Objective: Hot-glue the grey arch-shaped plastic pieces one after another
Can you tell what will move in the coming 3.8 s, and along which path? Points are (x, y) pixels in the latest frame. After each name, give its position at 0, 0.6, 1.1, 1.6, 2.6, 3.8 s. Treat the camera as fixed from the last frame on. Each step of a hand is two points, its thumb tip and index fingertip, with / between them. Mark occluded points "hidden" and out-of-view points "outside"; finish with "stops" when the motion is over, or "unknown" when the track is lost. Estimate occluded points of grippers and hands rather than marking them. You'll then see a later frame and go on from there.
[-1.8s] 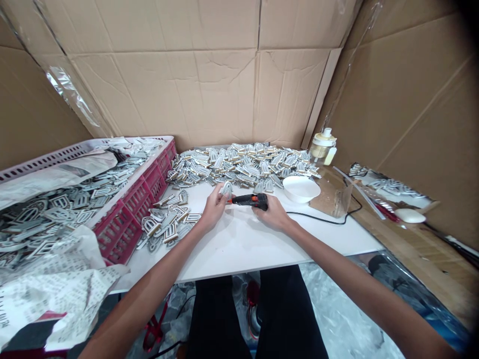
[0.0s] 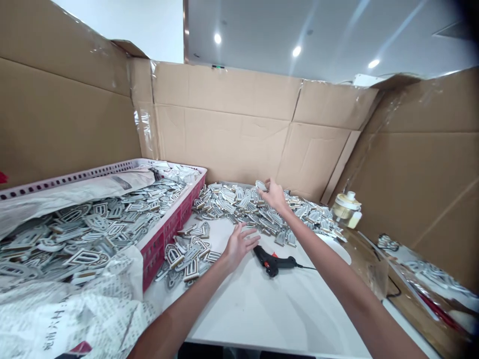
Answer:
grey arch-shaped plastic piece: hidden hidden (193, 236) (227, 225) (258, 240) (263, 241)
left hand: (241, 223)/(247, 223) (250, 233)/(251, 232) unknown
right hand: (258, 190)/(264, 185) (231, 208)/(230, 207) (202, 259)/(192, 244) (229, 233)/(230, 224) (324, 253)/(316, 247) (268, 232)/(263, 230)

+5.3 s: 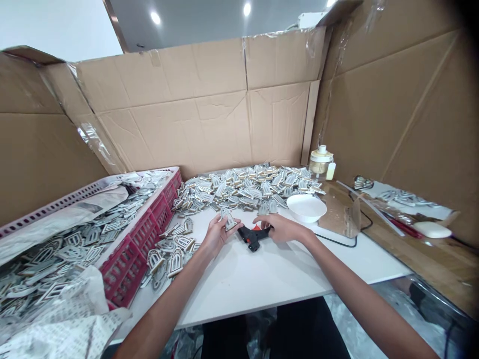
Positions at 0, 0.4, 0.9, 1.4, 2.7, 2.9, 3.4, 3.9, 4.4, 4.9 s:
black hot glue gun: (253, 236) (255, 236) (255, 221) (254, 221) (254, 220) (255, 221) (256, 220) (260, 215) (254, 225) (255, 219)
grey arch-shaped plastic piece: (228, 219) (231, 221) (232, 223) (233, 224) (234, 225) (234, 224) (234, 224) (238, 226) (214, 212) (225, 215)
left hand: (230, 217)/(229, 216) (233, 218)/(231, 217) (235, 221)/(234, 218) (237, 222)/(236, 219) (239, 220)/(237, 220) (239, 220)/(238, 220) (237, 224)/(239, 222) (241, 226)/(242, 223) (217, 211)/(212, 210) (228, 216)/(222, 206)
right hand: (275, 233)/(255, 226) (272, 233)/(257, 225) (261, 228)/(259, 228) (259, 228)/(261, 230) (260, 228)/(262, 226) (260, 227)/(261, 227) (262, 227)/(262, 226) (264, 222)/(267, 223) (261, 235)/(257, 235) (260, 228)/(258, 229)

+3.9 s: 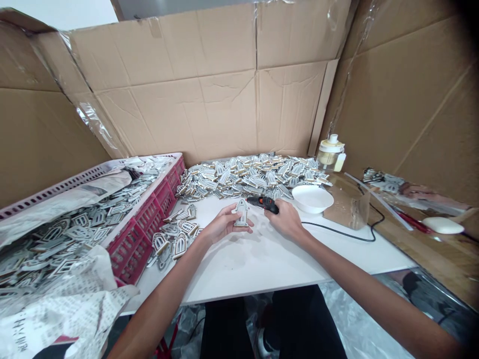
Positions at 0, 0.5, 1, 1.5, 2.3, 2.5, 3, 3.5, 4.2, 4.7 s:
black hot glue gun: (263, 203) (257, 214) (258, 208) (258, 209) (257, 209) (258, 209) (257, 209) (258, 207) (261, 210) (254, 217)
grey arch-shaped plastic piece: (242, 213) (218, 199) (229, 202) (230, 203) (231, 202) (231, 202) (231, 201) (230, 201) (218, 197) (224, 204)
left hand: (245, 213)/(246, 210) (220, 198)/(216, 197) (231, 203)/(225, 194) (235, 202)/(231, 197) (239, 203)/(234, 200) (239, 203)/(233, 200) (239, 203)/(234, 200) (237, 203)/(235, 198) (222, 195)/(217, 195) (219, 198)/(219, 198)
right hand: (268, 210)/(271, 212) (265, 223)/(260, 223) (264, 217)/(261, 217) (264, 217)/(264, 218) (265, 217)/(269, 218) (264, 217)/(270, 218) (264, 217)/(269, 218) (263, 217)/(262, 217) (267, 217)/(262, 210) (267, 211)/(261, 201)

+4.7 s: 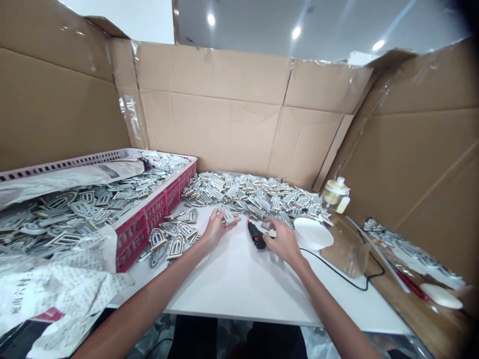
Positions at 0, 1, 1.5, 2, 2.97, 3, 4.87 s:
grey arch-shaped plastic piece: (228, 216) (224, 172) hidden hidden hidden hidden hidden
grey arch-shaped plastic piece: hidden hidden (182, 228) (191, 213) (235, 221) (235, 222) (247, 237)
right hand: (268, 234)/(264, 223) (217, 170)/(224, 174) (183, 239)/(182, 231) (194, 219)/(190, 208) (282, 236)/(273, 222) (284, 239)/(273, 224) (305, 234)/(301, 228)

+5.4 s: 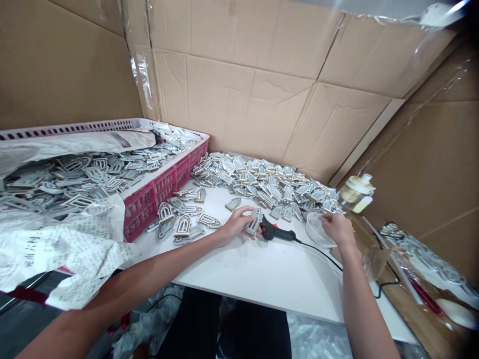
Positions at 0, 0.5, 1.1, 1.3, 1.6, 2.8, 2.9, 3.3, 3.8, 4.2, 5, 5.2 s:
grey arch-shaped plastic piece: (254, 221) (250, 215) (252, 213) (251, 211) (250, 212) (253, 211) (255, 217) (255, 246) stops
grey arch-shaped plastic piece: (233, 203) (233, 203) (233, 203) (233, 203) (233, 203) (233, 203) (233, 203) (234, 202) (250, 151) hidden hidden hidden
left hand: (259, 216)/(259, 213) (254, 210)/(253, 207) (252, 205)/(255, 205) (250, 203)/(253, 202) (250, 203)/(252, 203) (258, 214)/(257, 203) (257, 221)/(262, 209) (252, 246)/(267, 242) (255, 245)/(271, 244) (254, 245)/(269, 241) stops
right hand: (324, 222)/(319, 219) (325, 223)/(323, 222) (263, 201)/(261, 193) (252, 200)/(250, 196) (252, 203)/(249, 202) (254, 195)/(251, 191) (247, 194)/(244, 187) (241, 206)/(228, 201) (251, 156)/(253, 149) (244, 158)/(247, 157) (275, 154)/(277, 155) (238, 156)/(237, 154)

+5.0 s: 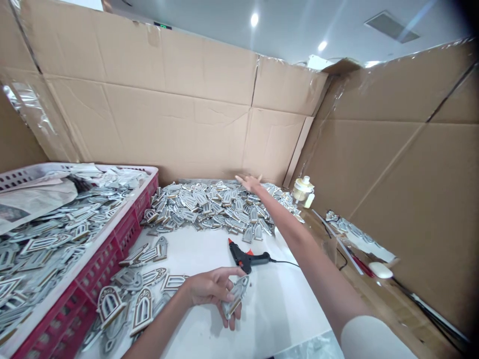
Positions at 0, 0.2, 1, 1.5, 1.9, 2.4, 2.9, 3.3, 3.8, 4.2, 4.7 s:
grey arch-shaped plastic piece: (235, 296) (234, 295) (236, 296) (234, 298) (237, 304) (236, 307) (236, 307) (233, 303) (226, 261) (215, 245) (216, 252)
left hand: (233, 300)/(248, 283) (232, 298)/(246, 282) (233, 302)/(251, 279) (233, 304)/(253, 282) (232, 310)/(249, 297) (231, 312)/(248, 301) (231, 312)/(249, 301) (232, 308)/(247, 295) (227, 267)/(231, 249) (219, 249)/(210, 238) (223, 251)/(214, 243)
right hand: (233, 178)/(235, 177) (196, 191)/(195, 186) (186, 183)/(191, 181) (164, 182)/(168, 180) (146, 219)/(144, 206) (178, 241)/(165, 232) (171, 235)/(159, 223) (190, 226)/(186, 218) (266, 221)/(268, 224) (269, 228)/(268, 228) (264, 268)/(244, 253)

